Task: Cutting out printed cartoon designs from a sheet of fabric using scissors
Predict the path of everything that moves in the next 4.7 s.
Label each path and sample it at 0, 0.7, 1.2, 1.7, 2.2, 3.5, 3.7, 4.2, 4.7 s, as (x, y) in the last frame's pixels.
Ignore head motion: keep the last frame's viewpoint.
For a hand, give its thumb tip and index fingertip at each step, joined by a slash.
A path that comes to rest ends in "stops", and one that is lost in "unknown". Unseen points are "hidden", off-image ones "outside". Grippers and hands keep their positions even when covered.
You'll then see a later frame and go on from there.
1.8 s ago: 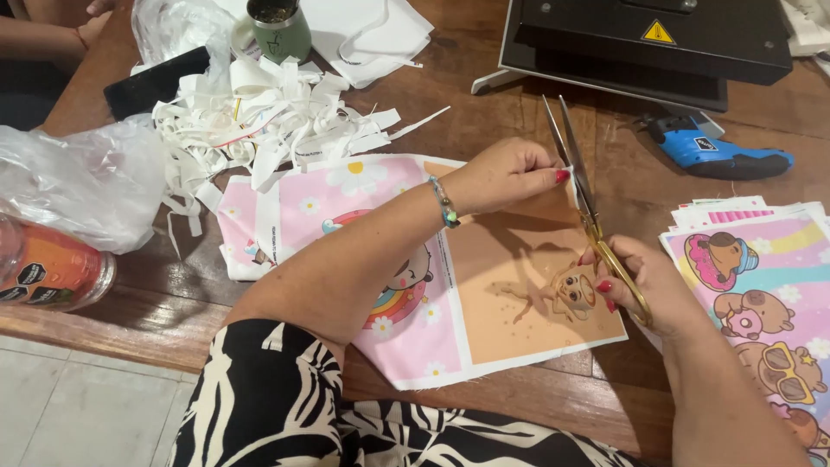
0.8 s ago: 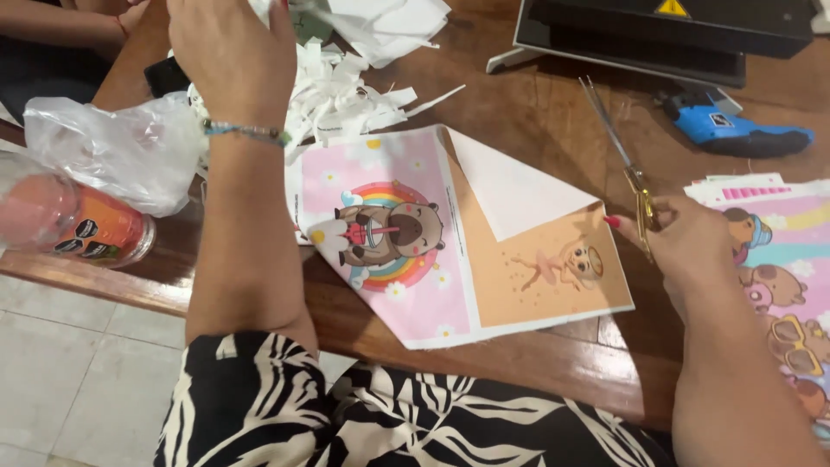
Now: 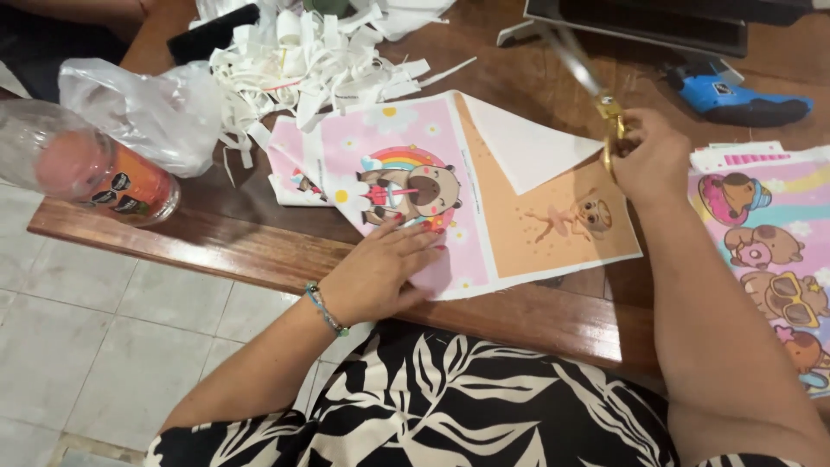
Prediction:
gold-handled scissors: (606, 104) (658, 127) (598, 156) (571, 232) (555, 263) (573, 260) (579, 260) (635, 262) (658, 229)
pink capybara print fabric: (389, 192) (419, 162) (424, 163) (420, 162) (421, 162) (440, 171) (407, 179) (438, 219) (442, 205)
orange ballerina print fabric: (547, 195) (590, 203) (592, 206) (593, 194) (592, 199) (592, 199) (592, 199) (591, 205) (589, 187)
left hand: (429, 291)/(442, 253) (500, 232)/(499, 222) (491, 257)/(485, 243) (497, 255)/(500, 240) (516, 244)/(503, 243) (346, 151)/(375, 140) (307, 135)/(309, 145) (388, 185)/(397, 190) (450, 314)/(502, 262)
right hand: (612, 151)/(620, 121) (659, 177)/(662, 145) (621, 191)/(622, 159) (570, 279)/(589, 224) (552, 310)/(571, 267) (575, 304)/(588, 267) (582, 304)/(594, 266) (630, 312)/(643, 270) (637, 281)/(673, 247)

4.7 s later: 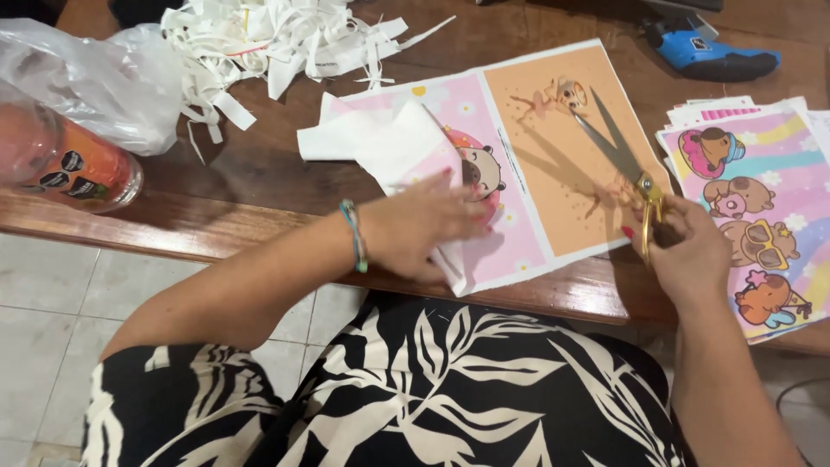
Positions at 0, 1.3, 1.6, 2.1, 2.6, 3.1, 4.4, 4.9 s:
gold-handled scissors: (645, 185) (618, 356) (609, 336) (607, 332) (606, 333) (605, 323) (579, 276) (571, 264)
left hand: (446, 285)/(496, 228) (488, 295)/(521, 274) (481, 304)/(511, 283) (461, 312)/(511, 285) (459, 314)/(510, 285) (462, 317)/(510, 285) (467, 304)/(508, 289) (468, 302)/(509, 291)
right hand: (626, 238)/(658, 202) (642, 411)/(618, 391) (617, 388)/(605, 371) (610, 385)/(607, 372) (608, 384)/(604, 373) (604, 370)/(604, 364) (587, 325)/(586, 328) (579, 306)/(578, 317)

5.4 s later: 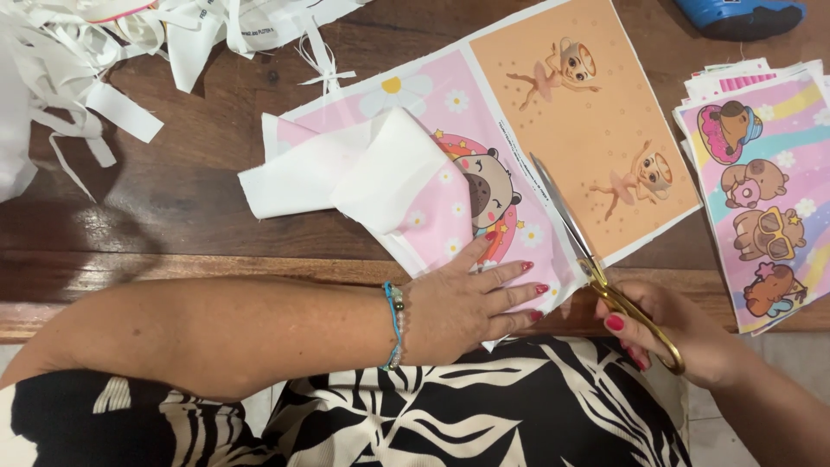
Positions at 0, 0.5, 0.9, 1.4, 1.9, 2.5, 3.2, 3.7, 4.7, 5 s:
gold-handled scissors: (593, 267) (585, 253) (578, 238) (575, 223) (568, 211) (560, 195) (551, 178) (547, 164) (532, 135) (530, 127)
right hand: (601, 317)/(604, 326) (593, 299)/(604, 315) (588, 284)/(602, 296) (584, 272)/(604, 285) (576, 258)/(591, 275) (566, 238)/(591, 260) (553, 213)/(584, 239) (546, 200)/(579, 222) (535, 175)/(564, 196) (533, 166)/(566, 184)

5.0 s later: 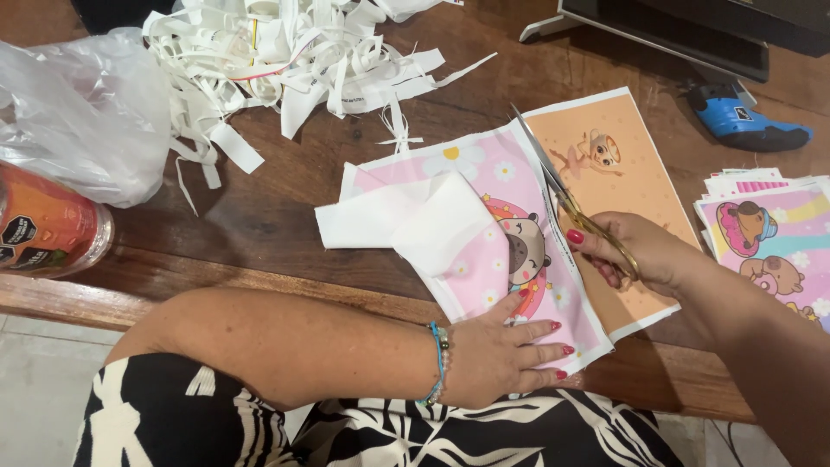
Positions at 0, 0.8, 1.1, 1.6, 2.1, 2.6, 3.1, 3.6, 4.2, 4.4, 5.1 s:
gold-handled scissors: (567, 204) (558, 193) (550, 180) (544, 167) (545, 159) (631, 192) (689, 196) (746, 196) (759, 202) (757, 197) (759, 228)
pink capybara print fabric: (468, 243) (468, 243) (468, 243) (468, 243) (468, 243) (468, 243) (422, 161) (418, 176) (394, 155) stops
orange ballerina print fabric: (615, 208) (615, 208) (615, 208) (615, 208) (615, 208) (615, 208) (615, 208) (615, 208) (606, 198) (600, 197) (605, 291)
left hand: (515, 386)/(558, 380) (514, 387)/(556, 379) (514, 387)/(555, 381) (514, 386)/(556, 380) (514, 381)/(556, 376) (527, 348)/(558, 330) (331, 127)/(339, 119) (542, 208)/(559, 188) (560, 87)/(555, 72) (573, 113)/(560, 86) (496, 397)/(518, 350)
right hand: (567, 238)/(596, 257) (556, 222)/(587, 245) (551, 210)/(571, 235) (549, 196)/(558, 222) (546, 184)/(556, 209) (611, 237)/(604, 233) (660, 227)/(655, 229) (693, 226)/(699, 231) (712, 223)/(714, 230) (708, 224)/(711, 232) (712, 232)/(723, 234)

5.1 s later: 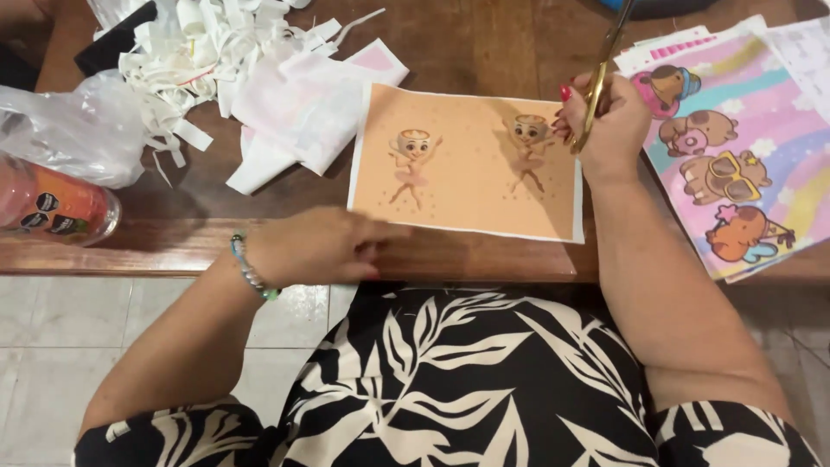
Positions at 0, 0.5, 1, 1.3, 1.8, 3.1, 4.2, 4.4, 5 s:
gold-handled scissors: (602, 71) (678, 276) (678, 334) (679, 320) (673, 308) (699, 315) (675, 284) stops
orange ballerina print fabric: (467, 163) (473, 154) (489, 182) stops
left hand: (377, 262)/(406, 231) (481, 200)/(503, 192) (546, 250)/(566, 230) (523, 249)/(555, 224) stops
right hand: (564, 89)/(576, 89) (679, 329)/(658, 311) (703, 382)/(666, 382) (701, 366)/(676, 366) (713, 354)/(673, 364) (741, 355)/(724, 387) (673, 329)/(673, 330) stops

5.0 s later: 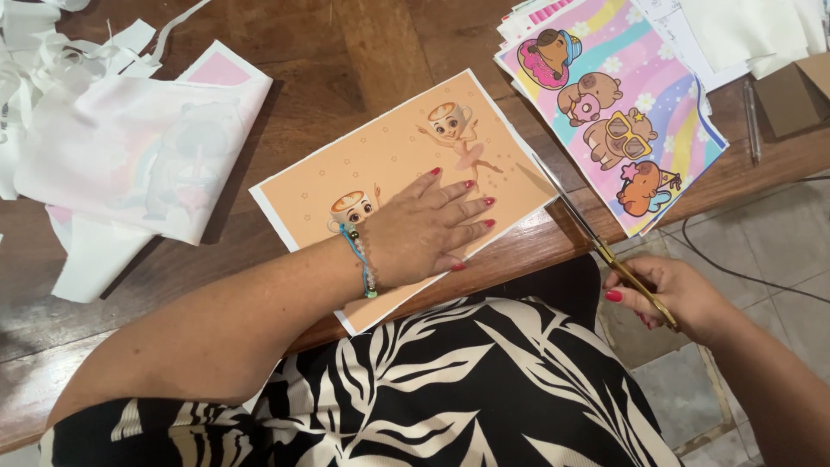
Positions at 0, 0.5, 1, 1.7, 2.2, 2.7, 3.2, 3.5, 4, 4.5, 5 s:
gold-handled scissors: (602, 249) (598, 243) (590, 237) (587, 229) (587, 228) (580, 219) (575, 217) (574, 223) (575, 232) (576, 239) (578, 248)
orange ballerina print fabric: (405, 195) (405, 195) (405, 195) (405, 195) (405, 195) (406, 197) (407, 198) (410, 203) (414, 209) (416, 216) (420, 223)
left hand: (465, 262)/(490, 223) (464, 262)/(489, 224) (464, 262)/(489, 225) (462, 262)/(489, 225) (463, 263)/(489, 225) (465, 265)/(490, 227) (464, 268)/(491, 231) (466, 272)/(494, 237) (467, 279)/(497, 246) (468, 287)/(500, 254) (472, 289)/(501, 263)
right hand: (609, 294)/(609, 290) (602, 286)/(606, 286) (593, 282)/(601, 283) (593, 273)/(599, 277) (590, 271)/(595, 271) (581, 264)/(596, 269) (573, 263)/(592, 268) (574, 270)/(592, 276) (570, 280)/(584, 282) (567, 281)/(584, 286) (564, 284)/(583, 290)

